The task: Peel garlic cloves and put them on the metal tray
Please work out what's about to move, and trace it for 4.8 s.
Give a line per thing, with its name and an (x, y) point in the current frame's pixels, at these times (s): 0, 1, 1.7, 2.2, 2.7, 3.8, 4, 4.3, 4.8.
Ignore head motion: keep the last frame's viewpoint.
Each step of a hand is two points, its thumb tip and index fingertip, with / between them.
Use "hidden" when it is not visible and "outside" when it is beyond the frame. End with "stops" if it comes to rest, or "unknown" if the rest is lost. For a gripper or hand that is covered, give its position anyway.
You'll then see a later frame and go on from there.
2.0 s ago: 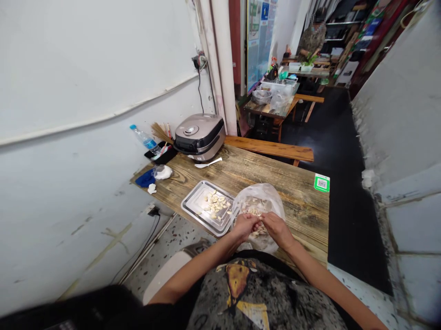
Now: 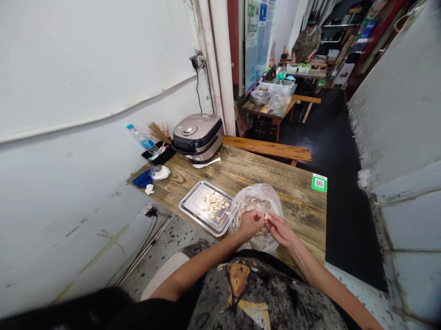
left hand: (265, 219)/(264, 221) (260, 216)/(262, 218) (264, 216)/(267, 212) (265, 213)/(268, 214) (264, 215)/(267, 216) (269, 215)/(271, 216) (268, 214)/(271, 217) (266, 215)/(268, 218) (261, 214)/(265, 219)

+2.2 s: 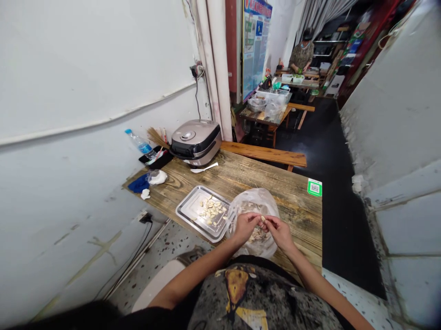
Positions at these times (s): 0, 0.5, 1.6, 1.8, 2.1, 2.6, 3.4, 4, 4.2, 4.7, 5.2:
left hand: (261, 217)/(264, 218) (260, 219)/(263, 219) (265, 218)/(267, 220) (264, 218)/(267, 221) (262, 219)/(264, 221) (258, 218)/(261, 223) (264, 218)/(268, 219) (260, 221)/(264, 219) (263, 221)/(268, 214) (268, 220)/(272, 222) (271, 220)/(274, 225)
right hand: (265, 222)/(263, 218) (263, 222)/(262, 218) (268, 221)/(263, 216) (267, 221)/(262, 217) (267, 222)/(262, 218) (271, 216)/(269, 217) (270, 220)/(268, 219) (273, 219)/(271, 216) (274, 218)/(271, 217) (272, 216)/(271, 227) (270, 211)/(271, 225)

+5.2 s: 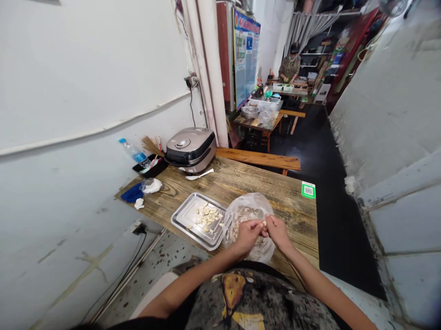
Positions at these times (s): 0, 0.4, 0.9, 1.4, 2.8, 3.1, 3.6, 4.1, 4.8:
left hand: (265, 223)/(269, 228) (265, 223)/(268, 223) (264, 223)/(266, 221) (265, 223)/(266, 220) (263, 226)/(263, 226) (261, 226)/(263, 226) (258, 223)/(261, 223) (259, 223)/(262, 224) (257, 221)/(257, 225)
right hand: (265, 215)/(266, 228) (267, 218)/(266, 227) (269, 223)/(265, 221) (271, 225)/(266, 226) (265, 226)/(264, 229) stops

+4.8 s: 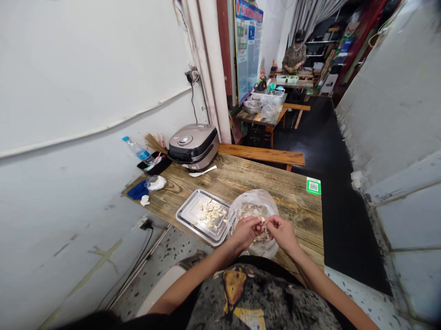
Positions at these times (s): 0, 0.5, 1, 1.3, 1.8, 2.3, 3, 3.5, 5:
garlic clove: (263, 220) (261, 219) (260, 221) (260, 222) (261, 217) (266, 223) (266, 225) (264, 226) (223, 219)
left hand: (261, 219)/(261, 222) (261, 217)/(259, 225) (262, 217)/(257, 225) (264, 220)/(257, 228) (260, 214)/(258, 229) (268, 223)/(268, 231) (268, 227)/(266, 234) (263, 229)/(261, 233) (222, 217)/(221, 222)

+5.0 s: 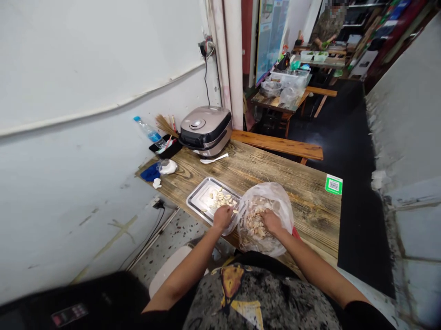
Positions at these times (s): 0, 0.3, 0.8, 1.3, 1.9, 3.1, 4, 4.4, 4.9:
garlic clove: hidden (260, 214) (271, 223) (273, 224) (272, 224) (275, 219) stops
left hand: (233, 208)/(232, 213) (252, 219)/(254, 221) (271, 223)/(272, 224) (275, 224)/(273, 226) (276, 224)/(273, 226) (270, 220)/(273, 217) (267, 221)/(268, 224) (274, 220)/(277, 219) (275, 220)/(277, 222)

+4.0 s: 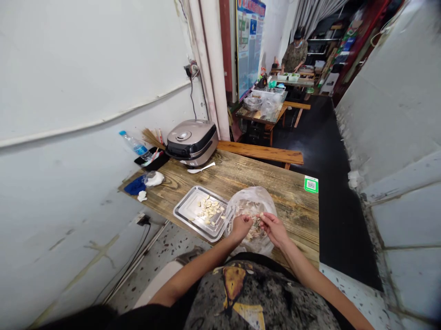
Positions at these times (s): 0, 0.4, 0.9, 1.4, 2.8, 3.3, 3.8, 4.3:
left hand: (251, 221)/(253, 224) (257, 219)/(260, 218) (257, 219)/(259, 220) (252, 226)/(253, 228) (258, 223)/(259, 228) (256, 222)/(257, 226) (254, 224)/(255, 226) (259, 218)/(260, 224)
right hand: (262, 217)/(260, 214) (259, 220)/(258, 218) (259, 221)/(258, 219) (264, 217)/(264, 217) (262, 224)/(259, 223) (261, 225)/(259, 222) (268, 217)/(265, 215) (263, 219)/(258, 220)

